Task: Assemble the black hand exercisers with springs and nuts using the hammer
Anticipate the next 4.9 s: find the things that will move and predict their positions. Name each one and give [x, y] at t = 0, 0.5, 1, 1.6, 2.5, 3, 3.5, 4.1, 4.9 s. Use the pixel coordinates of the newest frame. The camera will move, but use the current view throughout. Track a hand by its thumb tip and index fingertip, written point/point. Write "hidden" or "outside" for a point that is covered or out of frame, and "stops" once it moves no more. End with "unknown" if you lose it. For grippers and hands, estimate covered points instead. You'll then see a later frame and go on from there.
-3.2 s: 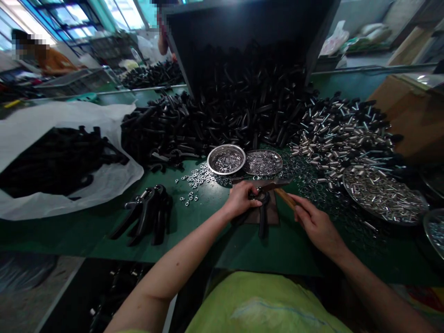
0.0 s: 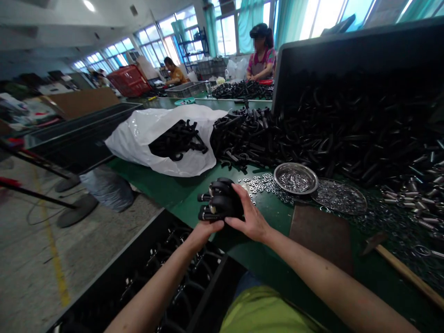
stack of black hand exercisers: [221, 202] [231, 222] [237, 228] [233, 234] [96, 312] [129, 277] hidden hidden hidden
right hand: [227, 220]/[231, 187] [233, 241]/[252, 197] [242, 249]/[256, 205] [236, 252]/[252, 208] [228, 262]/[228, 228] [229, 267]/[227, 230] [296, 269]/[283, 251] [412, 206]/[396, 200] [415, 238]/[408, 230]

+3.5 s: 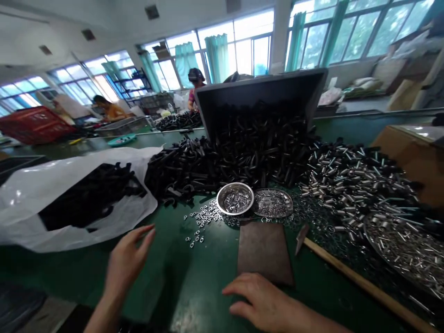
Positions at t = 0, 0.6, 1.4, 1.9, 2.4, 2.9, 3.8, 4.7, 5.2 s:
black exerciser handle with adjuster slot: hidden hidden [188, 196] [213, 234] [219, 227] [235, 207] [249, 278] [271, 277] [263, 286]
silver coil spring: hidden hidden [315, 225] [282, 253] [277, 260] [278, 255] [276, 268] [281, 261] [269, 259]
left hand: [154, 234]/[155, 229] [255, 177]/[248, 170] [199, 197]/[201, 193] [209, 234]/[214, 222] [218, 228]/[223, 224] [235, 208]/[238, 204] [266, 282]/[263, 273] [291, 293]/[284, 287] [272, 270]/[276, 280]
right hand: [231, 315]/[221, 296] [312, 196]/[304, 194] [310, 229]/[308, 222] [279, 258]/[277, 248] [273, 264]/[272, 256] [273, 258]/[273, 252] [274, 269]/[272, 261] [279, 265]/[275, 253] [330, 293]/[330, 297]

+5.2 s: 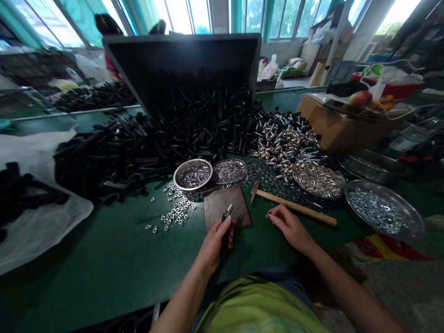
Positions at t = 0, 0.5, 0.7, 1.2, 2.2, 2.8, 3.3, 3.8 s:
black exerciser handle with adjuster slot: [225, 231] [234, 224] [231, 217] [215, 218] [214, 212] [212, 207] [223, 212] [222, 211]
silver coil spring: [228, 211] [235, 205] [227, 202] [211, 196] [206, 198] [217, 192] [227, 199] [227, 201]
left hand: [230, 217]/[236, 224] [233, 208]/[239, 222] [239, 208]/[239, 218] [204, 197]/[219, 206] [210, 203]/[214, 203] [225, 209]/[212, 201] [231, 222]/[220, 204] [230, 221]/[220, 204]
right hand: [271, 217]/[271, 220] [236, 209]/[232, 208] [236, 203]/[232, 209] [273, 170]/[275, 168] [222, 206]/[218, 204] [216, 192]/[218, 198] [195, 171]/[193, 175] [217, 191]/[214, 194]

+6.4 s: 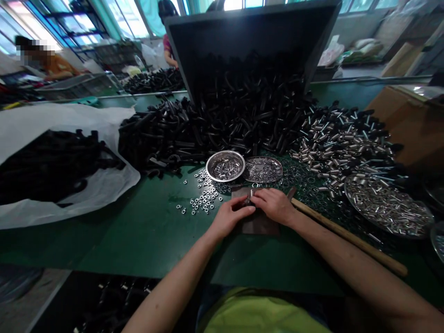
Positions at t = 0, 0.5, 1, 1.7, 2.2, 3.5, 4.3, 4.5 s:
wooden-handled hammer: [340, 231] [335, 230] [308, 205] [330, 230] [332, 238] stops
black exerciser handle with adjuster slot: [247, 205] [253, 217] [253, 216] [252, 213] [276, 210] [257, 242] [254, 243] [255, 246]
black hooked exerciser handle: hidden hidden hidden hidden [231, 187] [239, 217] [237, 229] [240, 236]
silver coil spring: [252, 194] [260, 206] [260, 204] [257, 203] [270, 198] [255, 207] [251, 216] [254, 226]
adjusting screw with black knob: hidden [256, 216] [256, 215] [254, 212] [272, 208] [259, 219] [260, 241] [260, 247]
left hand: [254, 209]/[251, 198] [261, 229]/[251, 208] [260, 229]/[251, 210] [260, 224]/[247, 208] [234, 188]/[236, 182] [265, 230]/[253, 212] [260, 243]/[238, 206] [259, 253]/[245, 212]
right hand: [256, 204]/[251, 202] [296, 213]/[298, 207] [299, 213]/[289, 194] [304, 216]/[299, 201] [266, 209]/[264, 206] [263, 223]/[256, 220] [246, 221]/[251, 228] [247, 235]/[250, 233]

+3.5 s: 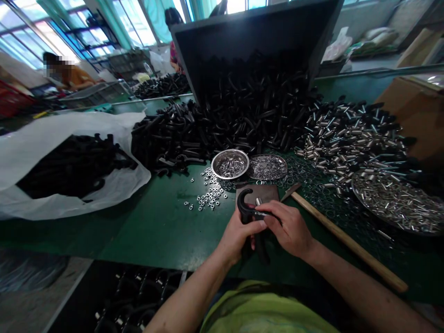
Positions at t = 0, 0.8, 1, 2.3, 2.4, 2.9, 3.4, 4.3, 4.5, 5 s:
wooden-handled hammer: [340, 235] [340, 235] [340, 235] [340, 235] [340, 235] [340, 235] [340, 235] [340, 235] [340, 235] [320, 213]
black exerciser handle with adjuster slot: [261, 236] [258, 237] [260, 240] [258, 238] [257, 238] [262, 228] stops
black hooked exerciser handle: [243, 211] [241, 223] [244, 230] [245, 228] [245, 227] [243, 221] [245, 219] [245, 219] [245, 219] [247, 216]
silver coil spring: [259, 202] [255, 211] [258, 220] [261, 213] [261, 213] [259, 205] stops
adjusting screw with black knob: [262, 214] [264, 235] [264, 240] hidden hidden [266, 215] stops
left hand: [267, 222]/[257, 207] [263, 236]/[242, 201] [262, 245]/[249, 206] [263, 240]/[249, 205] [263, 240]/[250, 205] [248, 194]/[249, 184] unknown
right hand: [265, 216]/[259, 214] [250, 214]/[255, 222] [251, 227]/[254, 226] [256, 217]/[258, 219] [256, 217]/[258, 218] [256, 195]/[261, 200] [226, 163]/[228, 158] [260, 192]/[257, 191] [256, 194]/[252, 193] [301, 207]/[307, 205]

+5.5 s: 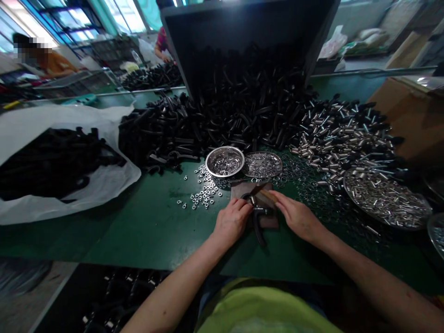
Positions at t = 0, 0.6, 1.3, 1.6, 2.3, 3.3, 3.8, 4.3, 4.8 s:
wooden-handled hammer: [281, 204] [285, 210] [347, 243] [310, 217] [310, 217] hidden hidden hidden [310, 209]
black exerciser handle with adjuster slot: [257, 224] [254, 223] [236, 212] [240, 209] [241, 214] stops
black hooked exerciser handle: [242, 215] [241, 210] [254, 215] [257, 219] stops
adjusting screw with black knob: [262, 210] [260, 211] [240, 200] [240, 201] [241, 204] [241, 204] hidden hidden hidden
left hand: [249, 213]/[252, 211] [242, 217]/[239, 216] [255, 222]/[254, 212] [251, 197]/[255, 192] [253, 165]/[254, 166] [235, 207]/[231, 208] [249, 206]/[245, 207] [256, 207]/[253, 207] [256, 208]/[251, 205]
right hand: [280, 202]/[271, 192] [285, 220]/[276, 202] [298, 206]/[294, 201] [268, 168]/[265, 170] [268, 162]/[267, 163] [259, 194]/[260, 193] [254, 196]/[255, 195] [272, 200]/[270, 191] [308, 208]/[300, 199]

